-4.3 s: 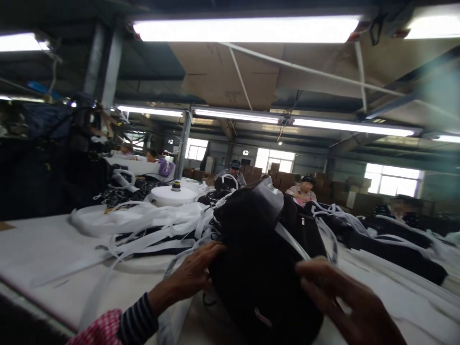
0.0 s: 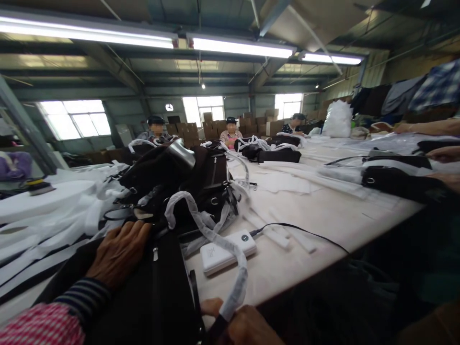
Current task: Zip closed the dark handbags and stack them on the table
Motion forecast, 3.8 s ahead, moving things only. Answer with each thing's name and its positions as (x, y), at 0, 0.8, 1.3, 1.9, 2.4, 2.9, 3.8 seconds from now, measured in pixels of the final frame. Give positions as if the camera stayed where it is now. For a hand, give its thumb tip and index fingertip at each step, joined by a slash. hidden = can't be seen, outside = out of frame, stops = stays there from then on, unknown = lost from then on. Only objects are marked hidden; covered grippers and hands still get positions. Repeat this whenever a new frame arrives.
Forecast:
bunch of black handbags with white-wrapped handles: (201, 192) (182, 189) (170, 176) (176, 174) (169, 176) (172, 175) (167, 177)
black handbag with silver zipper pull: (144, 287) (124, 280) (150, 256) stops
right hand: outside (197, 185)/(201, 180) (189, 161)/(192, 164) (236, 202)/(232, 205) (229, 197)/(222, 191) (232, 204)/(224, 206) (191, 215)/(189, 218)

